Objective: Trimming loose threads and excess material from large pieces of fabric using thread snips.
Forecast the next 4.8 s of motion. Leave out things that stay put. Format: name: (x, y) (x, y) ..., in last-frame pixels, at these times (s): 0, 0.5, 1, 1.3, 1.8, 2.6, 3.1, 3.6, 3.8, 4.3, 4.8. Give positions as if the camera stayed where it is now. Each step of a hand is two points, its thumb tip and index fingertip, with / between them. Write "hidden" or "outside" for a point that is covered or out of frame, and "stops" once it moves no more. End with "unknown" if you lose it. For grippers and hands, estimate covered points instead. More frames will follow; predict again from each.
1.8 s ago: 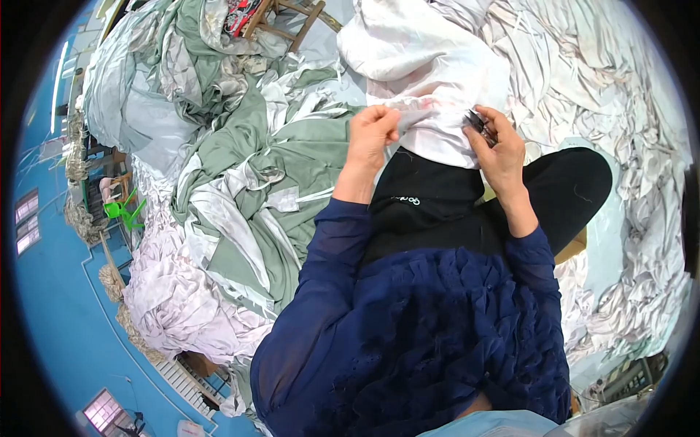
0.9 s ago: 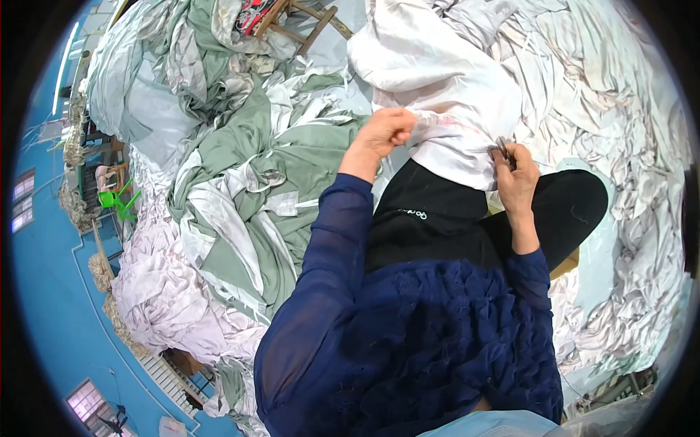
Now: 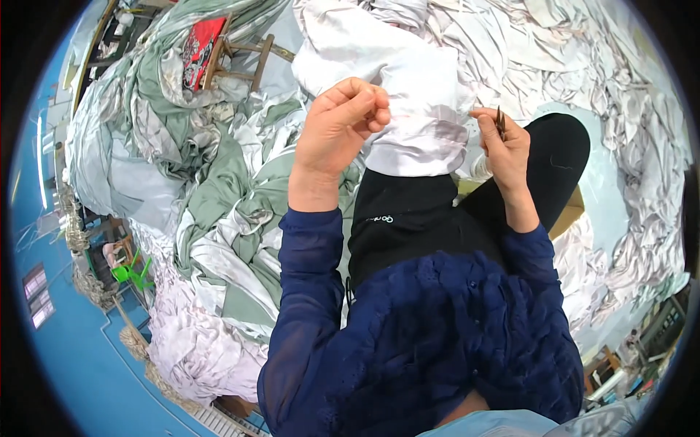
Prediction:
pale pink floral fabric: (399, 82) (412, 67) (412, 67) (412, 67) (421, 87) (393, 91) (397, 77) (374, 50) (372, 52) (379, 59) (378, 60)
black thread snips: (500, 123) (501, 123) (595, 133) (643, 216) (593, 179) (462, 123) (489, 50) (430, 91) (432, 88) (446, 120) (422, 104)
left hand: (363, 89)/(369, 99) (438, 55)/(491, 98) (450, 78)/(488, 105) (409, 98)/(418, 95) (410, 128)/(406, 119) (279, 132)/(278, 135) (323, 128)/(318, 128) (409, 116)/(393, 91) (411, 116)/(395, 90) (405, 105)/(402, 100) (399, 105)/(399, 111)
right hand: (476, 122)/(472, 111) (470, 118)/(477, 91) (578, 127)/(569, 126) (634, 203)/(632, 197) (577, 178)/(582, 164) (448, 131)/(446, 126) (474, 51)/(474, 43) (426, 97)/(427, 85) (433, 94)/(438, 90) (431, 127)/(433, 119) (431, 114)/(427, 91)

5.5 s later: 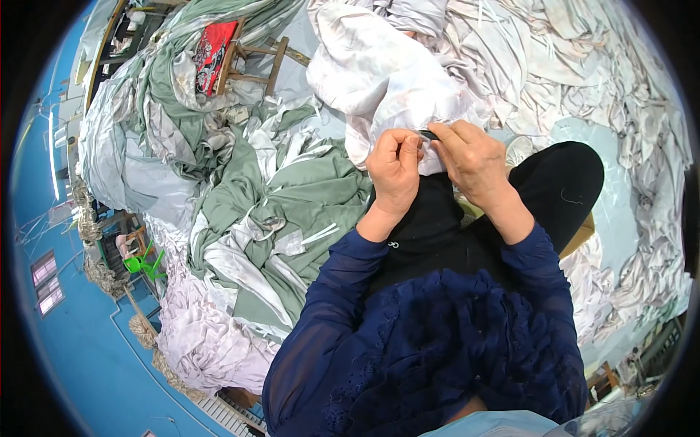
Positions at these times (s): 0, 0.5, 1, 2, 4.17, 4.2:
pale pink floral fabric: (392, 83) (395, 85) (400, 87) (419, 82) (402, 84) (403, 83)
black thread snips: (429, 135) (447, 141) (631, 203) hidden (471, 115) (471, 114)
left hand: (413, 135)/(414, 141) (412, 138)/(414, 144) (416, 140)/(413, 137) (422, 137)/(408, 103) (389, 134)/(388, 117) (386, 135)/(386, 120)
right hand: (441, 145)/(435, 126) (432, 146)/(430, 129) (615, 195)/(615, 189) (620, 212)/(631, 202) (450, 120)/(454, 107) (451, 120)/(455, 106)

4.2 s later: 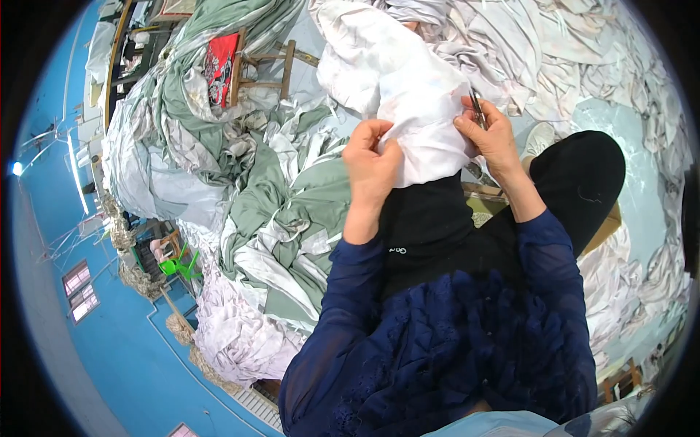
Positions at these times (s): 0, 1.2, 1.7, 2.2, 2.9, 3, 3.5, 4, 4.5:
pale pink floral fabric: (399, 87) (421, 78) (427, 76) (429, 75) (430, 74) (433, 74) (445, 77) (426, 94) (408, 105)
black thread snips: (478, 110) (480, 122) (479, 121) (455, 123) (460, 124) (474, 122) (509, 135) (650, 229) (516, 172)
left hand: (390, 142)/(388, 126) (442, 129)/(443, 111) (435, 115)/(435, 113) (433, 115)/(430, 117) (433, 116)/(429, 118) (436, 118)/(433, 121) (456, 132)/(456, 131) (382, 123)/(380, 123) (371, 148)/(377, 151)
right hand: (456, 119)/(461, 102) (464, 117)/(468, 116) (466, 122)/(468, 106) (459, 133)/(459, 113) (458, 131)/(460, 111) (458, 128)/(460, 108) (490, 125)/(493, 126) (646, 222)/(648, 219) (511, 164)/(509, 135)

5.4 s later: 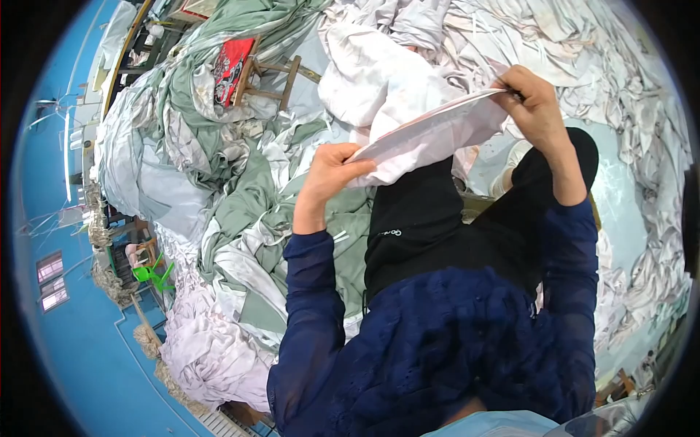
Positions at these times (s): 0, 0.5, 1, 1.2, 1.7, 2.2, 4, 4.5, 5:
pale pink floral fabric: (402, 101) (429, 102) (407, 116) (408, 115) (407, 112) (407, 113) (406, 119) stops
black thread snips: (514, 95) (551, 102) (458, 173) (460, 180) (486, 177) (490, 169) (463, 185) stops
left hand: (371, 166)/(366, 168) (368, 173)/(373, 163) (375, 175)/(375, 167) (374, 172)/(373, 166) (367, 168)/(372, 157) (369, 167)/(371, 159) (440, 179)/(446, 179) stops
right hand: (500, 96)/(499, 87) (553, 105)/(551, 95) (455, 172)/(454, 158) (452, 178)/(449, 167) (471, 170)/(475, 170) (485, 160)/(489, 140) (461, 188)/(460, 172) (461, 187)/(461, 174) (466, 190)/(465, 175)

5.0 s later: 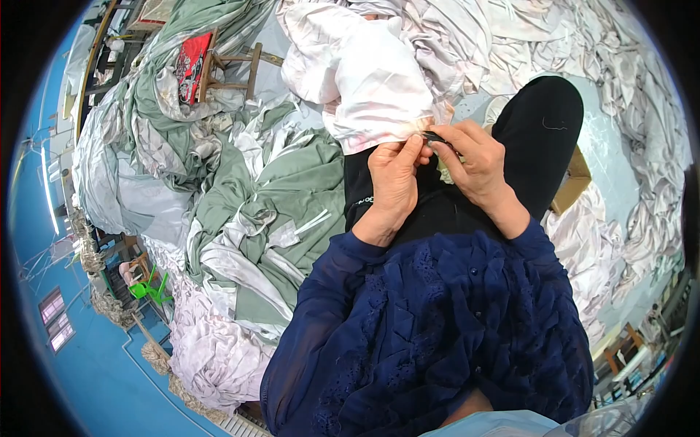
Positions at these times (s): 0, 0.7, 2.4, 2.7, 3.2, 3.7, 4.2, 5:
pale pink floral fabric: (366, 79) (367, 78) (370, 77) (369, 77) (364, 80) (351, 73) (393, 67) (465, 88)
black thread snips: (437, 139) (436, 138) (435, 136) (451, 125) (441, 131) (484, 107) (588, 120) hidden
left hand: (415, 137)/(421, 133) (417, 137)/(423, 134) (418, 134)/(426, 134) (418, 132)/(425, 133) (415, 137)/(422, 140) (368, 116)/(360, 104) (321, 92)/(312, 88) (391, 166)/(392, 159)
right hand: (441, 142)/(437, 126) (438, 142)/(436, 127) (436, 140)/(435, 125) (443, 134)/(441, 114) (430, 130)/(428, 112) (455, 93)/(457, 83) (562, 98)/(559, 85) unknown

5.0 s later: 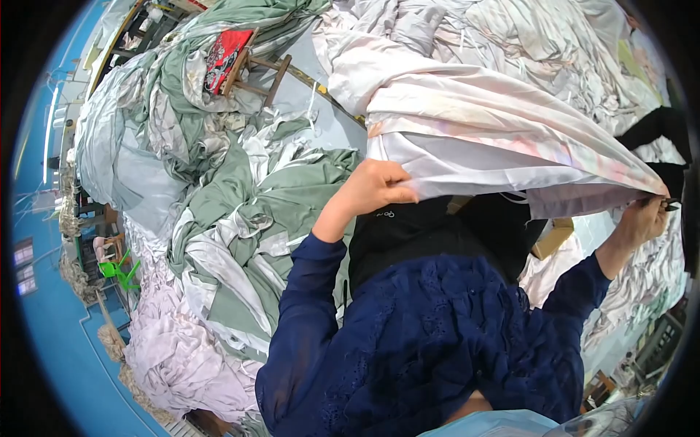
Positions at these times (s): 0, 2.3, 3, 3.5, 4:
pale pink floral fabric: (481, 131) (539, 111) (452, 132) (446, 130) (452, 137)
black thread snips: (670, 204) hidden (576, 130) (555, 122) (530, 124)
left hand: (407, 188)/(409, 182) (199, 46)/(210, 47) (348, 119)/(348, 121) (312, 135)/(313, 136) (475, 109)/(474, 100)

